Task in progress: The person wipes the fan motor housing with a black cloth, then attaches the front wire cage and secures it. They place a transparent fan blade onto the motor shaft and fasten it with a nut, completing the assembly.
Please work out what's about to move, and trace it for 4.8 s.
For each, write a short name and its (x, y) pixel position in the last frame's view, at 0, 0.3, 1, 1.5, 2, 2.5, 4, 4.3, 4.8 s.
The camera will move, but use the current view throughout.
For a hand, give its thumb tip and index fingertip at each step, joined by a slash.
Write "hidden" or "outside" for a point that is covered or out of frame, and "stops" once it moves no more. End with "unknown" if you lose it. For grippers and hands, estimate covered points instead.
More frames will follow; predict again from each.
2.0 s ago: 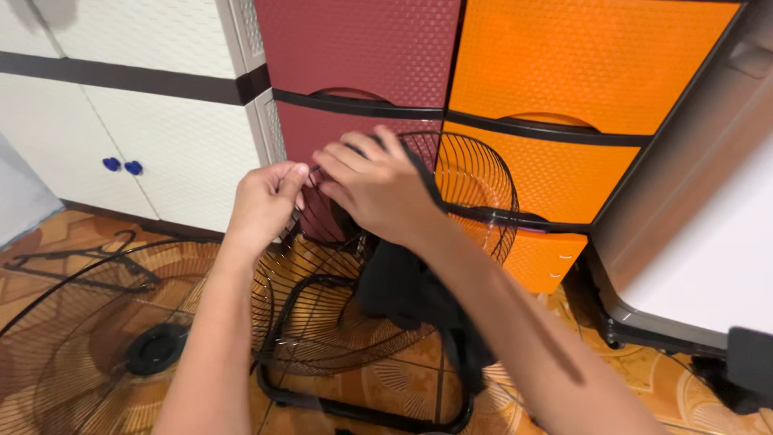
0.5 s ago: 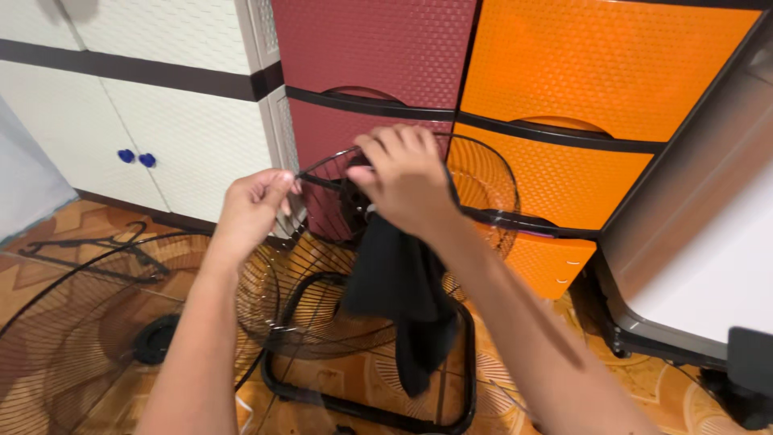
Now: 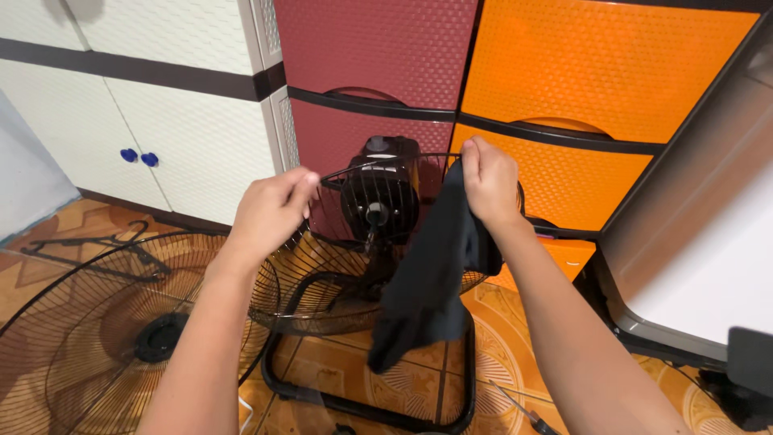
black wire fan cage with open hub: (384, 263) (378, 266) (382, 265) (383, 265) (389, 264) (381, 267) (384, 266) (359, 269) (384, 273)
black cloth: (432, 272) (433, 276) (382, 309) (427, 272) (418, 280) (466, 289) (472, 258) (469, 265) (436, 284)
left hand: (318, 174)/(319, 195) (384, 171)/(374, 188) (318, 157)/(321, 180) (306, 164)/(311, 185) (313, 163)/(315, 187) (284, 174)/(289, 197) (274, 183)/(285, 203) (362, 149)/(359, 166) (359, 144)/(359, 167)
right hand: (466, 142)/(467, 155) (422, 138)/(433, 161) (388, 224)/(375, 197) (398, 152)/(399, 140) (422, 170)/(414, 161) (513, 170)/(504, 154) (506, 160)/(489, 141) (476, 163)/(457, 149) (398, 176)/(398, 145)

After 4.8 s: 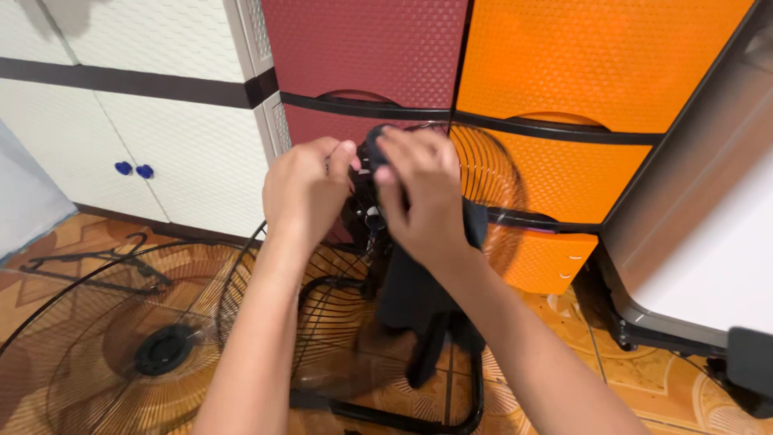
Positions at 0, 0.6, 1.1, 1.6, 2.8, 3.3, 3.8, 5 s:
black wire fan cage with open hub: (377, 275) (406, 278) (407, 281) (408, 277) (401, 276) (399, 272) (398, 266) (399, 273)
black cloth: (429, 284) (415, 306) (467, 306) (464, 310) (448, 344) (449, 348) (430, 362) (434, 384)
left hand: (346, 146)/(348, 170) (331, 163)/(333, 181) (321, 167)/(325, 182) (311, 168)/(316, 186) (301, 166)/(306, 181) (304, 170)/(309, 184) stops
right hand: (386, 177)/(384, 146) (425, 199)/(406, 174) (457, 164)/(456, 154) (505, 204)/(502, 184) (425, 264)/(425, 258) (448, 271)/(446, 249) (395, 328)/(392, 322) (451, 345)/(433, 330)

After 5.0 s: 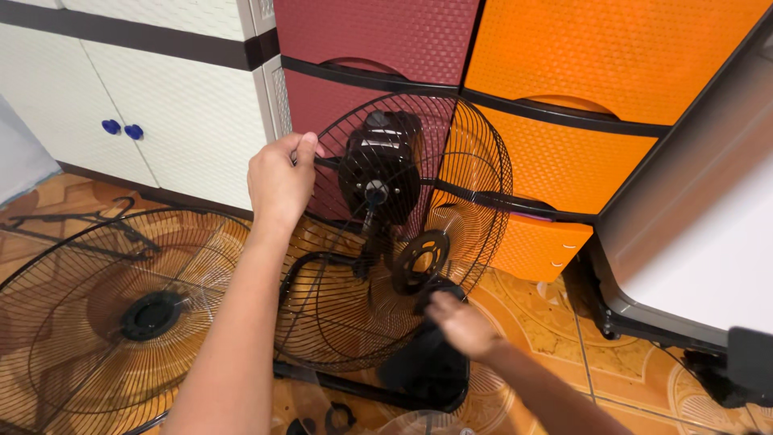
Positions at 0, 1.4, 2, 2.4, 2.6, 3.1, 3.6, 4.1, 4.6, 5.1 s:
black cloth: (428, 356) (395, 335) (395, 341) (365, 335) (392, 244) (431, 289) (417, 255) (462, 259) (456, 291) (449, 315)
left hand: (312, 134)/(316, 151) (313, 133)/(317, 150) (319, 137)/(322, 154) (320, 135)/(324, 151) (328, 134)/(329, 150) (314, 143)/(317, 158) (310, 147)/(313, 160) (336, 160)/(316, 150) (350, 167)/(315, 135) (392, 197)/(356, 126)
right hand: (446, 321)/(430, 305) (401, 280)/(396, 265) (408, 284)/(405, 268) (364, 271)/(364, 261) (468, 155)/(473, 142) (440, 242)/(443, 228) (402, 238)/(385, 207) (479, 202)/(480, 167) (462, 258)/(454, 233) (452, 287)/(452, 262)

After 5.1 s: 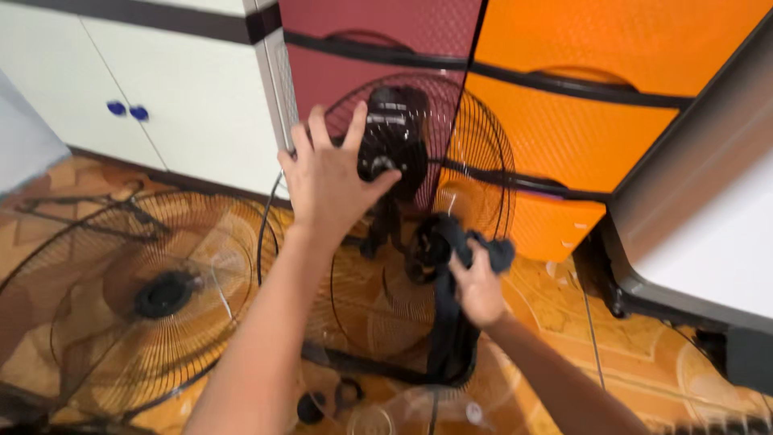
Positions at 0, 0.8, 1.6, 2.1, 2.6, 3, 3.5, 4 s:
black wire fan cage with open hub: (405, 237) (405, 240) (399, 244) (394, 242) (422, 252) (419, 262) (369, 291) (306, 275)
black cloth: (457, 302) (448, 337) (458, 338) (415, 320) (526, 357) stops
left hand: (397, 183)/(359, 110) (388, 182)/(354, 110) (388, 183)/(354, 110) (383, 182)/(347, 108) (386, 148)/(355, 126) (411, 130)/(394, 144) (365, 93)/(337, 107) (351, 99)/(280, 46)
right hand: (460, 274)/(459, 249) (445, 313)/(449, 298) (463, 293)/(451, 258) (418, 349)/(401, 319) (491, 266)/(504, 236) (529, 131)/(546, 93) (474, 108)/(496, 155) (421, 95)/(413, 129)

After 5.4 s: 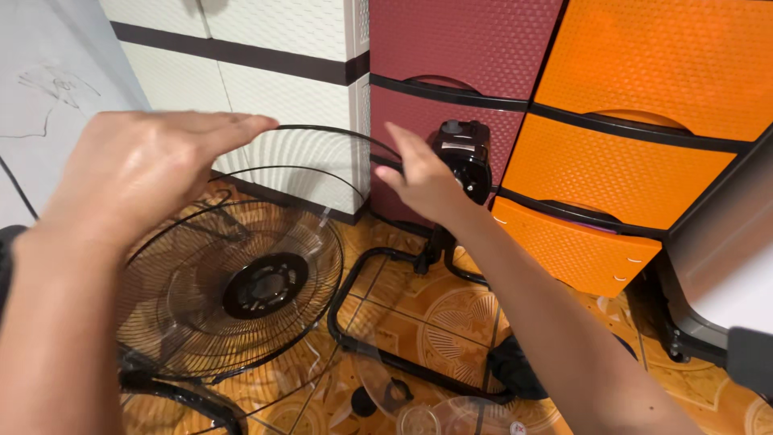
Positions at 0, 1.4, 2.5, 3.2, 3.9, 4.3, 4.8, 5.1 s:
black wire fan cage with open hub: (260, 275) (418, 256) (461, 195) (456, 178) (456, 177) (457, 176) (453, 175) (450, 176)
left hand: (192, 138)/(258, 120) (436, 113)/(437, 94) (434, 209)/(434, 133) (438, 221)/(440, 161) (438, 216)/(449, 159) (438, 212)/(450, 155) (433, 211)/(456, 151) (435, 209)/(454, 149)
right hand: (381, 166)/(394, 123) (467, 113)/(465, 108) (639, 61)/(635, 80) (598, 46)/(610, 72) (621, 69)/(620, 88) (619, 67)/(619, 85) (592, 98)/(632, 54) (575, 116)/(605, 61)

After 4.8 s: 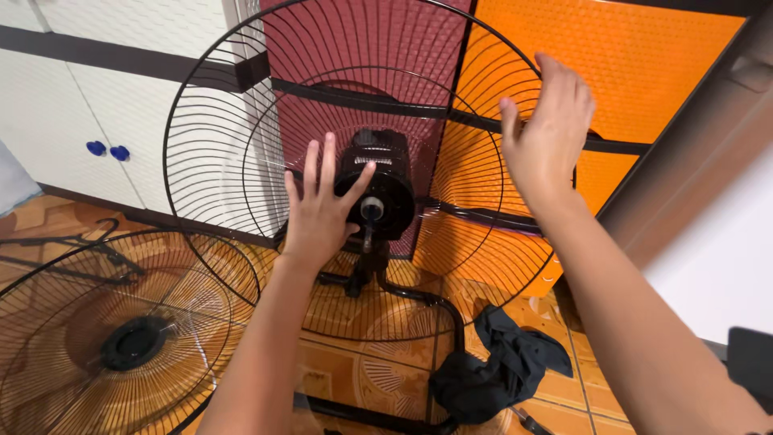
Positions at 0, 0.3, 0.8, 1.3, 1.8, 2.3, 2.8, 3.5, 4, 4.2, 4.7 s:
black plastic locking ring nut: outside outside outside (350, 391) (367, 338) (385, 282) (372, 219) (368, 214) stops
right hand: (506, 104)/(540, 59) (491, 123)/(515, 67) (343, 408)/(336, 401) outside outside (380, 301)/(392, 256) (375, 241)/(374, 200) (375, 235)/(368, 198) (371, 237)/(379, 200) (372, 234)/(382, 201) (376, 231)/(364, 197)

